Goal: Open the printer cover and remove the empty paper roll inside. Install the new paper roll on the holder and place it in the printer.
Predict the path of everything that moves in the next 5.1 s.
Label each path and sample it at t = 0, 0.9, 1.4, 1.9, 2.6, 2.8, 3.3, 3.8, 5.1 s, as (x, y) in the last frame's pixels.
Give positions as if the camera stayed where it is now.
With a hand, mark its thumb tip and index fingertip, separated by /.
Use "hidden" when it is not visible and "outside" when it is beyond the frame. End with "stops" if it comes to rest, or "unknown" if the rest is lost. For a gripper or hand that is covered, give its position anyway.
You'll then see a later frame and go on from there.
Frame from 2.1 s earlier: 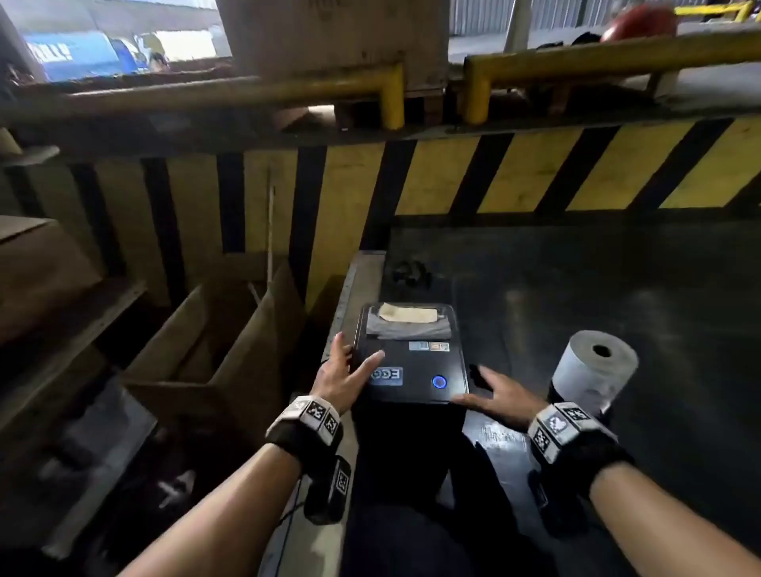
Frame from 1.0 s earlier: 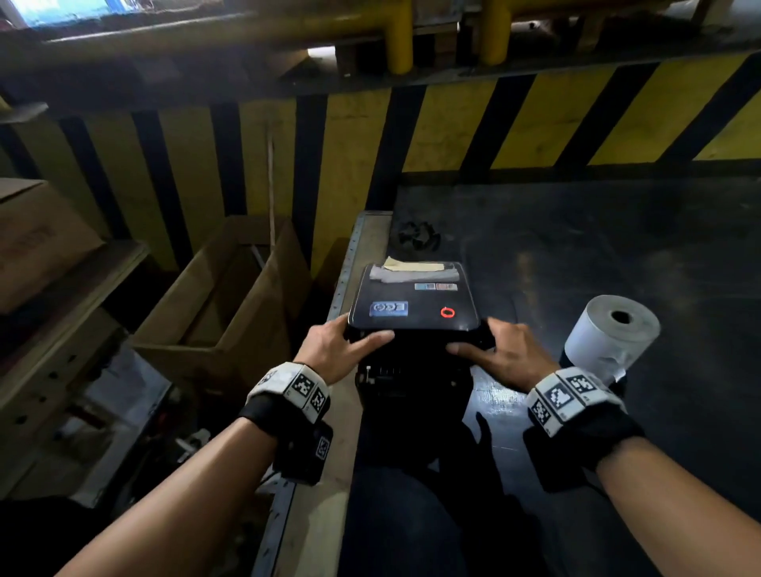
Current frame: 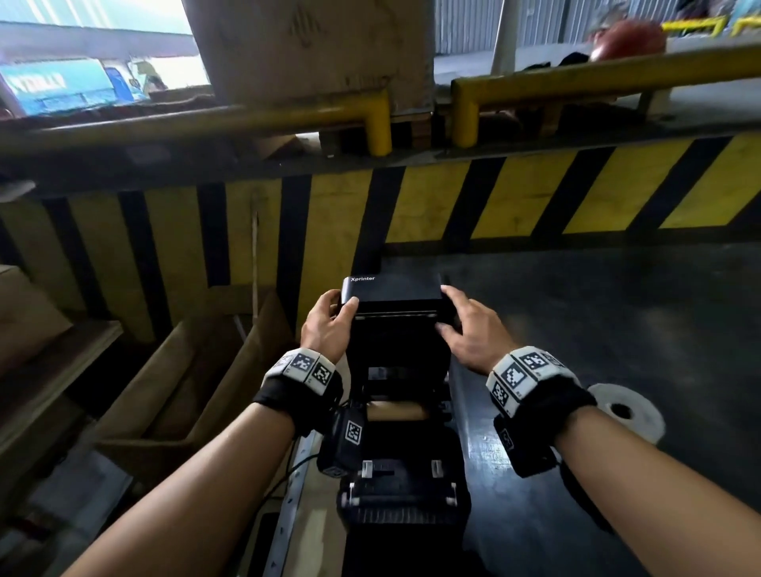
empty brown cardboard core: (396, 412) (394, 409) (421, 401) (541, 530) outside outside (620, 531) outside outside
black roll holder spindle: hidden (425, 414) (448, 438) outside outside outside outside outside outside
black detachable holder end plate: hidden (364, 409) (378, 394) (481, 514) (526, 561) (523, 571) hidden hidden hidden
white paper roll: (625, 413) (625, 413) (625, 413) (625, 413) (625, 413) (625, 413) (625, 413) (625, 413) (607, 431)
small white tape piece: (622, 472) (622, 472) (622, 472) (622, 472) (622, 472) (622, 472) (622, 472) (622, 472) (633, 455)
left hand: (356, 295)/(349, 293) (376, 426)/(360, 396) (382, 402)/(378, 368) (478, 530)/(477, 495) outside outside/(508, 572) (599, 554)/(582, 520) outside/(561, 560) (596, 445)/(578, 430)
right hand: (437, 326)/(443, 288) (420, 446)/(427, 400) (476, 416)/(474, 387) (609, 536)/(600, 536) (687, 571)/(678, 567) (669, 568)/(658, 563) (684, 514)/(661, 501) (730, 553)/(715, 551) (625, 418)/(619, 399)

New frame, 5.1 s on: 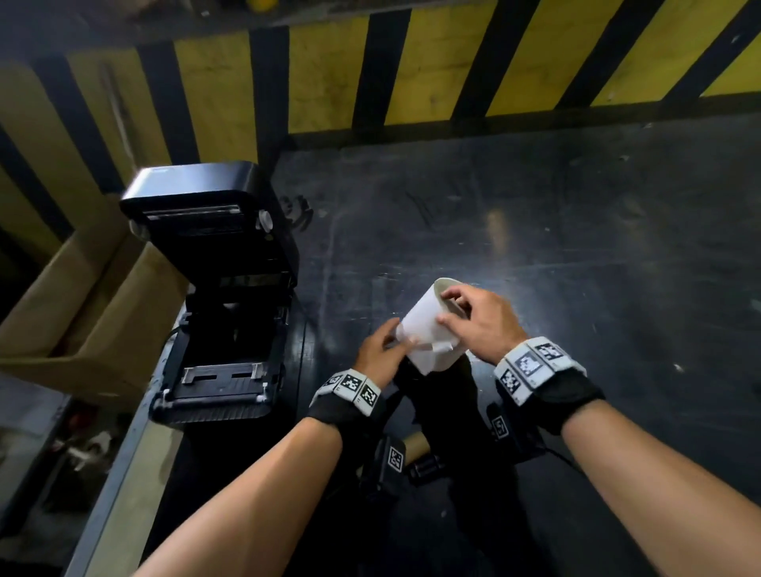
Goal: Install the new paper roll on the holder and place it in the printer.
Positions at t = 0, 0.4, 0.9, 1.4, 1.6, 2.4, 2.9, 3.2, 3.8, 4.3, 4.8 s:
black roll holder spindle: (438, 465) (438, 465) (438, 465) (438, 465) (438, 465) (438, 465) (470, 504) (527, 486) (562, 359) (556, 419) (457, 441)
white paper roll: (433, 326) (429, 318) (408, 355) (395, 367) (394, 365) (403, 370) (389, 373) (389, 355) (389, 311) (379, 325) (379, 360)
small white tape piece: (442, 347) (444, 334) (429, 363) (430, 366) (454, 341) (505, 397) (502, 404) stops
left hand: (418, 340)/(411, 327) (416, 326)/(396, 295) (402, 351)/(379, 328) (393, 362)/(368, 331) (390, 373)/(368, 329) (403, 379)/(377, 338) (391, 385)/(360, 340) (386, 374)/(354, 320) (373, 343)/(361, 273) (359, 360)/(351, 284) (355, 407)/(344, 318)
right hand: (437, 314)/(440, 296) (458, 301)/(463, 290) (435, 354)/(436, 338) (430, 366)/(428, 368) (460, 346)/(459, 346) (502, 414)/(505, 405) (489, 445)/(489, 432) (531, 417)/(535, 402) (571, 297)/(578, 271) (548, 325)/(553, 308) (445, 343)/(435, 319)

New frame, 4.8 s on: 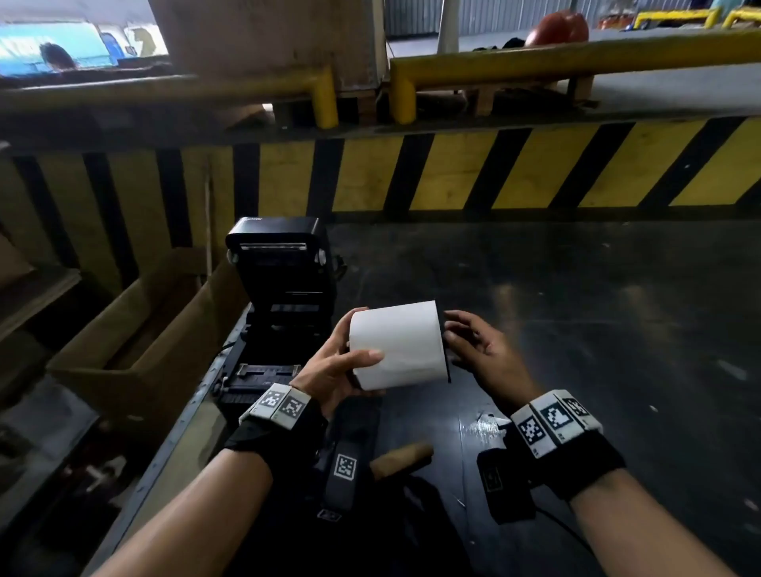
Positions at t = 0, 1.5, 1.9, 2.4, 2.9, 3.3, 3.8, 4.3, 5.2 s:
black roll holder spindle: (446, 340) (441, 403) (397, 371) (339, 339) (287, 311) (263, 301) (258, 284) (290, 303) (310, 328)
black detachable holder end plate: hidden (359, 433) (329, 359) (292, 329) (248, 314) (215, 302) (202, 293) (233, 306) (251, 328)
white paper roll: (398, 345) (412, 412) (378, 376) (321, 339) (284, 320) (255, 315) (242, 291) (267, 307) (282, 333)
left hand: (383, 360)/(377, 312) (348, 434)/(344, 431) (331, 352)/(332, 351) (285, 323)/(302, 316) (248, 317)/(271, 309) (233, 305)/(252, 298) (220, 313)/(230, 275) (245, 324)/(249, 281) (260, 351)/(256, 308)
right hand: (446, 333)/(439, 317) (429, 397)/(433, 381) (396, 362)/(395, 351) (338, 328)/(338, 321) (283, 306)/(302, 293) (263, 291)/(284, 285) (278, 282)/(276, 282) (298, 312)/(304, 306) (316, 334)/(314, 327)

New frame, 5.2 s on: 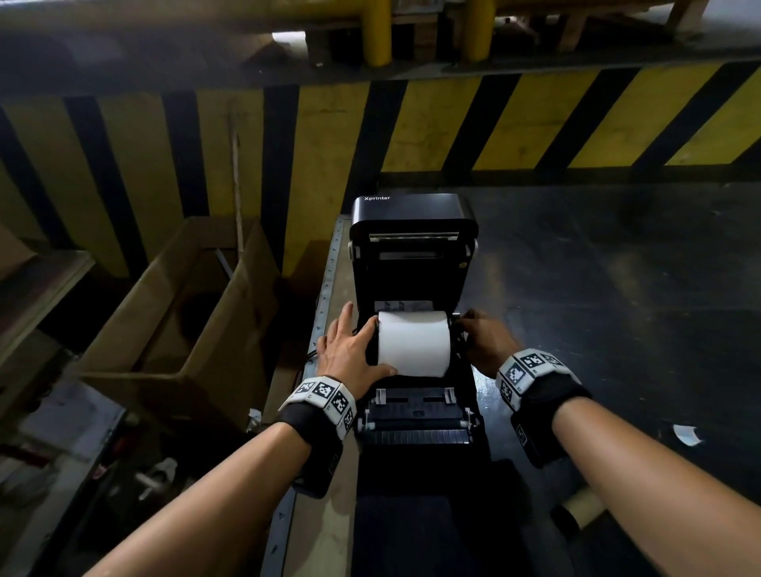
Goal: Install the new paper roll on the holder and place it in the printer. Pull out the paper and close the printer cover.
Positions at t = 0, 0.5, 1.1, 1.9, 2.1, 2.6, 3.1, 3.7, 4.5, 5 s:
left hand: (396, 369)/(375, 311) (394, 359)/(375, 351) (391, 359)/(382, 369) (391, 375)/(374, 392) (391, 379)/(378, 390) (389, 381)/(381, 386) (391, 382)/(378, 390) (390, 382)/(376, 358) (394, 410)/(392, 405) (397, 411)/(396, 402)
right hand: (459, 344)/(449, 333) (438, 358)/(461, 382) (439, 371)/(447, 383) (438, 379)/(447, 384) (436, 376)/(444, 382) (438, 378)/(442, 379) (441, 377)/(443, 378) (455, 371)/(463, 367) (445, 415)/(446, 409) (444, 412)/(446, 405)

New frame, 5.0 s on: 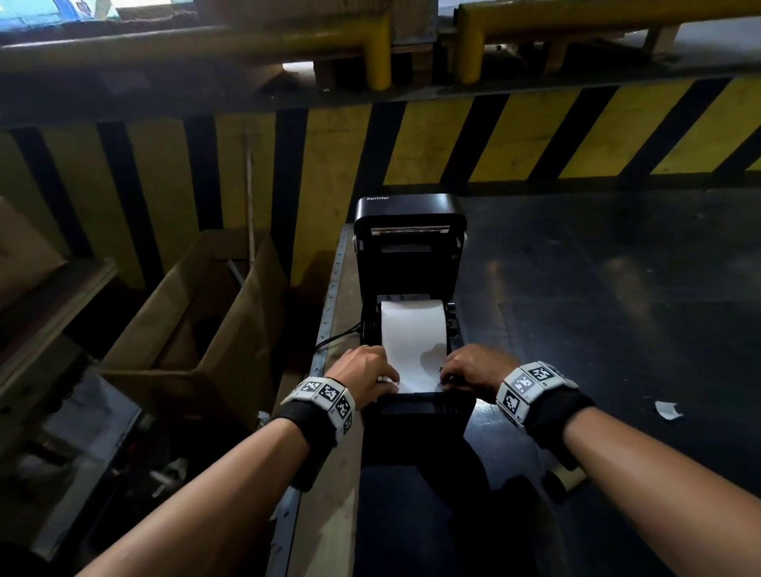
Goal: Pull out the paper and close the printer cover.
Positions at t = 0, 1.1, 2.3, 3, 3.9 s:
left hand: (398, 385)/(397, 379) (401, 384)/(400, 380) (402, 396)/(398, 394) (394, 438)/(393, 435) (358, 221)/(341, 217)
right hand: (440, 385)/(443, 382) (431, 387)/(442, 389) (438, 394)/(440, 393) (449, 437)/(452, 440) (463, 229)/(467, 236)

